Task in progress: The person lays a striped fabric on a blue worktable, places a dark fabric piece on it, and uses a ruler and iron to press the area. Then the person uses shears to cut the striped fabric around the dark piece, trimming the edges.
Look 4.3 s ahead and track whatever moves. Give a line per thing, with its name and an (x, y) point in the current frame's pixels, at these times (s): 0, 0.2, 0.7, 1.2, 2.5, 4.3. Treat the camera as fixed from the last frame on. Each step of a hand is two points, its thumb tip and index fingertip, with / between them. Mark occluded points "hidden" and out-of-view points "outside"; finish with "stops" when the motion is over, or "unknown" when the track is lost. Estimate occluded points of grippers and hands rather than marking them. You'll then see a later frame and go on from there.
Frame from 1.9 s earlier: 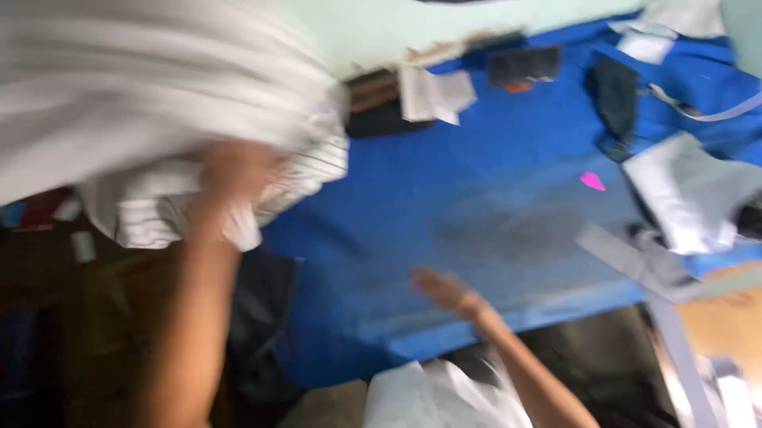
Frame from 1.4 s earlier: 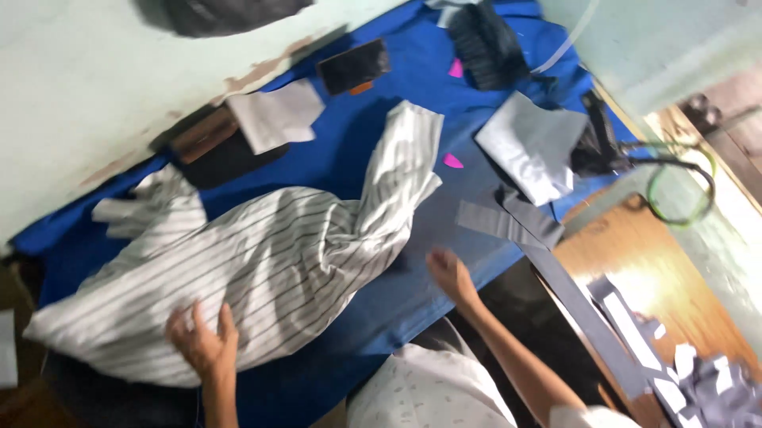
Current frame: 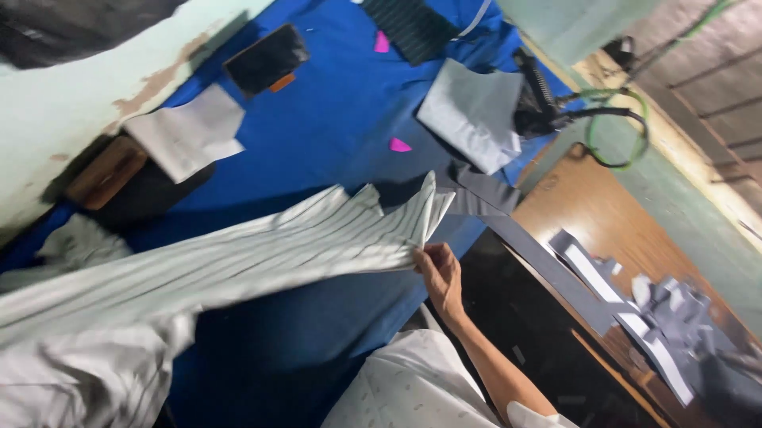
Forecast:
white striped fabric: (202, 279) (148, 327) (105, 351) (120, 344) (165, 344) outside
right hand: (416, 251)/(419, 256) (345, 315)/(353, 313) (320, 266)/(327, 247) (363, 335)/(359, 328) (399, 221)/(412, 224) (262, 13)/(285, 27)

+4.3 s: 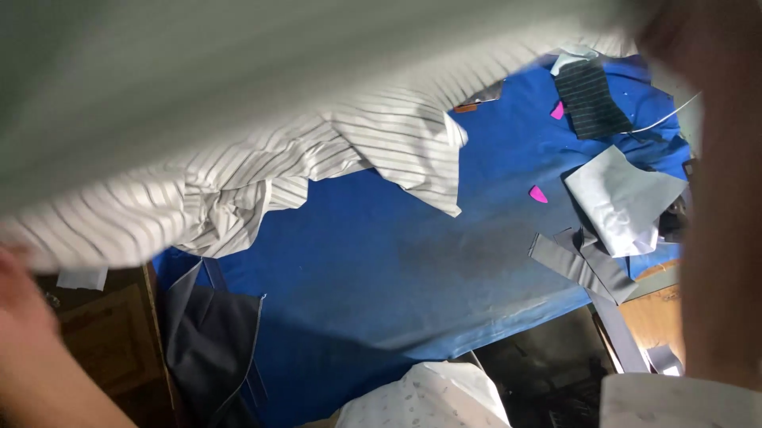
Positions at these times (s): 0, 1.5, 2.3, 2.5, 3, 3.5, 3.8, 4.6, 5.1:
white striped fabric: (286, 131) (308, 228) (312, 245) (315, 244) (331, 237) (347, 227) (340, 226) (340, 213) (348, 206)
right hand: (600, 33)/(606, 46) (470, 270)/(480, 279) (485, 273)/(491, 270) (452, 196)/(467, 194) (467, 165)/(480, 161) (459, 231)/(457, 223) (469, 275)/(472, 265) (473, 220)/(478, 208) (508, 241)/(509, 237)

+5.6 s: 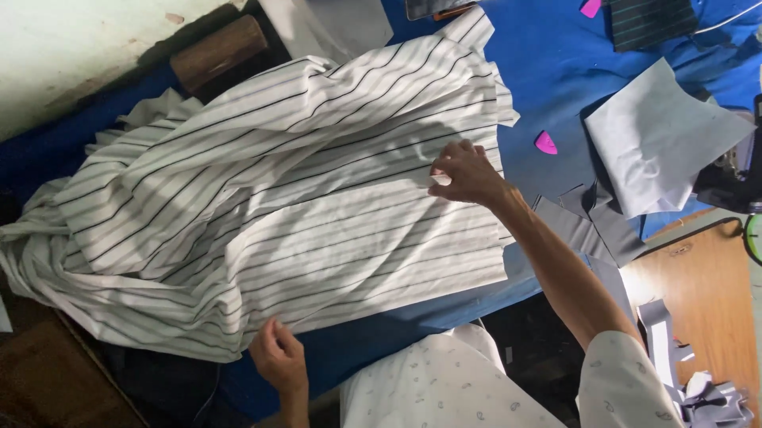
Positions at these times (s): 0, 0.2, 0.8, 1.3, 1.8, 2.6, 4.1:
white striped fabric: (274, 202) (280, 198) (294, 200) (292, 218) (284, 224) (277, 211) (289, 208)
left hand: (275, 325)/(272, 319) (255, 337)/(244, 348) (252, 335)/(253, 329) (268, 371)/(269, 370) (222, 272)/(203, 275) (239, 257)/(232, 254) (331, 253)/(335, 233)
right hand: (429, 191)/(435, 179) (439, 163)/(451, 153) (484, 276)/(488, 288) (495, 295)/(513, 278) (496, 166)/(508, 156) (457, 165)/(457, 154) (430, 220)/(434, 204)

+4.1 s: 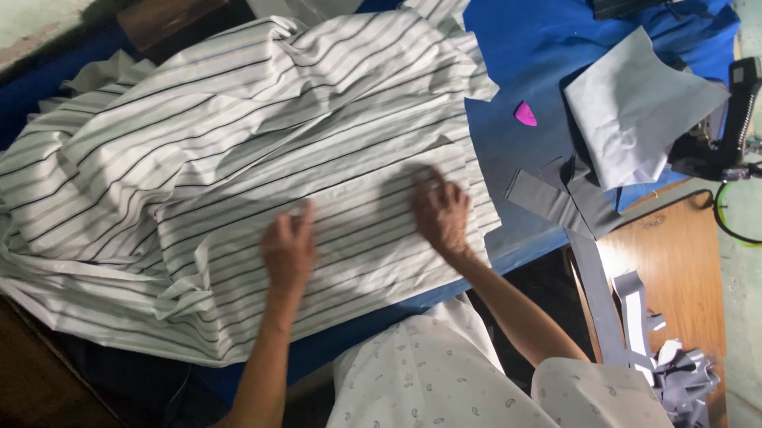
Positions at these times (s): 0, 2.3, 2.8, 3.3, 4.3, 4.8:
dark notched fabric piece: hidden (674, 380) outside outside (365, 262) (363, 255)
right hand: (411, 194)/(415, 176) (677, 368)/(685, 373) outside outside (438, 267)/(438, 253) (421, 236)/(430, 227)

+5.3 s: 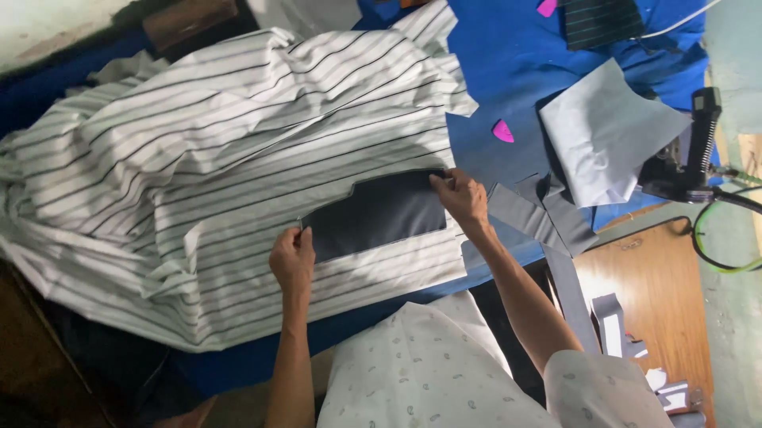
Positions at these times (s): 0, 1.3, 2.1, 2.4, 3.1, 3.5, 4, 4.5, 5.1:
left hand: (306, 231)/(304, 235) (307, 227)/(302, 234) (298, 233)/(299, 225) (305, 262)/(319, 255) (302, 274)/(314, 268) (304, 262)/(314, 240) (311, 263)/(324, 249) (291, 330)/(291, 311) (282, 290)/(277, 297)
right hand: (432, 178)/(443, 177) (449, 188)/(453, 175) (444, 199)/(443, 190) (445, 215)/(429, 210) (456, 202)/(434, 190) (410, 225)/(388, 224) (377, 241)/(357, 240) (442, 288)/(438, 267) (448, 261)/(449, 254)

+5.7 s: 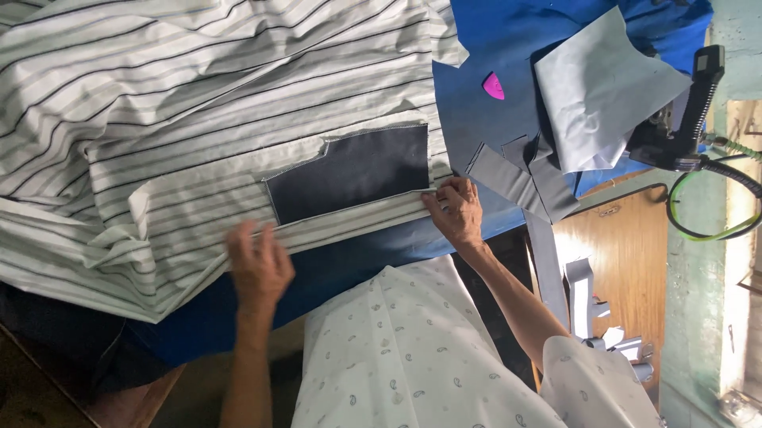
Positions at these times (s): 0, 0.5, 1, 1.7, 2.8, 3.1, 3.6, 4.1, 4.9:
white striped fabric: (220, 137) (202, 149) stops
metal ruler: hidden hidden hidden hidden (209, 383) (322, 295) (350, 224) (349, 225) (224, 260)
left hand: (276, 239)/(274, 226) (348, 241)/(346, 216) (276, 248)/(264, 225) (130, 332)/(120, 324) (295, 401)/(283, 404) (351, 334)/(350, 333) (371, 302)/(355, 291) (371, 301)/(358, 286) (278, 309)/(258, 307)
right hand: (423, 196)/(437, 198) (397, 229)/(399, 221) (396, 221)/(391, 196) (394, 215)/(393, 198) (434, 236)/(430, 229) (400, 242)/(393, 230) (401, 235)/(391, 221) (401, 232)/(389, 219) (669, 85)/(703, 83)

